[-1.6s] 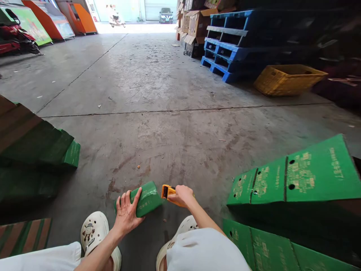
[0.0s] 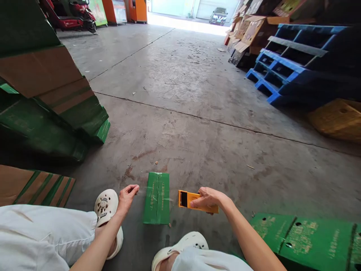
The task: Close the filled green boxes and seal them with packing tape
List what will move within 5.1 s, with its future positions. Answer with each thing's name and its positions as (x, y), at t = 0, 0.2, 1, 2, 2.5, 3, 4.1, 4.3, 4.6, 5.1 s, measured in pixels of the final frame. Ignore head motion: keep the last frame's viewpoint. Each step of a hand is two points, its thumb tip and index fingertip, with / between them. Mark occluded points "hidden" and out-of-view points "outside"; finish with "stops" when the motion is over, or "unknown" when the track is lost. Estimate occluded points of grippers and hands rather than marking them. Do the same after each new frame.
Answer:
green cardboard box: (157, 198) (157, 198) (157, 198) (143, 196) (140, 195) hidden (148, 204) (147, 204) (145, 201) (144, 193)
yellow tape dispenser: (196, 202) (193, 199) (182, 201) (181, 208) (171, 199) (182, 206) (182, 223) (182, 227) (174, 217) (165, 212)
left hand: (139, 185)/(139, 188) (142, 185)/(142, 188) (157, 196)/(144, 187) (138, 189)/(130, 179) (134, 186)/(130, 178) unknown
right hand: (193, 204)/(203, 203) (190, 202)/(199, 202) (180, 203)/(188, 204) (178, 212)/(187, 211) (167, 204)/(176, 202) (180, 211)/(187, 213) unknown

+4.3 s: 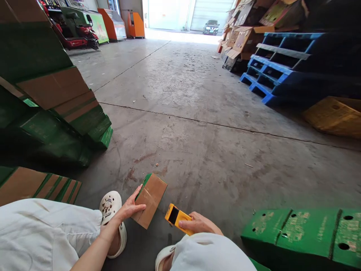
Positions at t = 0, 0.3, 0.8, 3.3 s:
green cardboard box: (148, 200) (146, 198) (145, 191) (154, 201)
yellow tape dispenser: (180, 219) (174, 212) (165, 209) (186, 210)
left hand: (146, 205)/(142, 184) (141, 200)/(141, 182) (148, 206)/(143, 181) (150, 208)/(153, 186)
right hand: (181, 225)/(191, 230) (169, 214)/(178, 215) (161, 209)/(170, 212) (185, 212)/(190, 218)

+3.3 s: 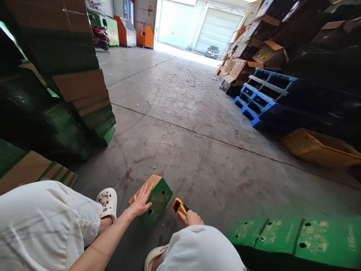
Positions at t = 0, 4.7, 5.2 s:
left hand: (149, 206)/(152, 185) (227, 217)/(227, 209) (184, 181)/(185, 176)

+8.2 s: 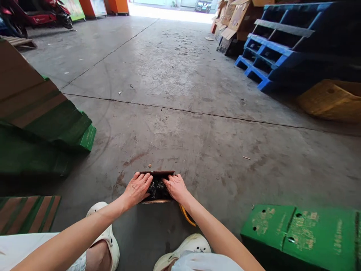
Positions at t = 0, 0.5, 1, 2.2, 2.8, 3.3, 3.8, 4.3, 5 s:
green cardboard box: (157, 187) (157, 190) (158, 185) (161, 193) (157, 191) (158, 193) (155, 195) (157, 196) (158, 197)
dark green plastic-wrapped item: hidden hidden (168, 185) (168, 185) (168, 185) (160, 193) (158, 195) (165, 191) (158, 192)
left hand: (148, 190)/(153, 180) (140, 184)/(139, 189) (139, 175)/(140, 178) unknown

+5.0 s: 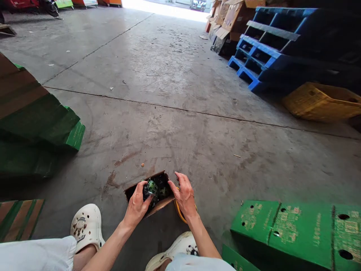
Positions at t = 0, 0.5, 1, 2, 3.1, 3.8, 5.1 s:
dark green plastic-wrapped item: (151, 190) (148, 189) (146, 189) (137, 181) (153, 198) (152, 200) (148, 202)
left hand: (149, 193)/(149, 182) (149, 192)/(146, 179) (147, 192)/(145, 180) (139, 179)/(138, 175) (150, 203)/(156, 205) (145, 209)/(150, 198) (144, 191)/(135, 187)
right hand: (173, 179)/(174, 172) (159, 192)/(156, 186) (156, 193)/(155, 195) (150, 203)/(147, 198) (161, 192)/(155, 189) (160, 194)/(157, 195) (156, 216)/(157, 194)

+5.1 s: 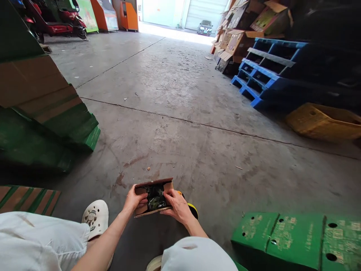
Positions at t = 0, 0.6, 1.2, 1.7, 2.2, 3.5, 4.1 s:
left hand: (151, 191)/(142, 188) (147, 188)/(143, 186) (145, 190)/(145, 187) (148, 209)/(153, 189) (150, 203)/(152, 191) (157, 210)/(159, 188) (157, 213)/(159, 187)
right hand: (162, 214)/(162, 195) (161, 217)/(158, 196) (157, 209)/(159, 196) (159, 204)/(166, 191) (167, 196)/(171, 182) (164, 212)/(161, 183) (163, 214)/(162, 185)

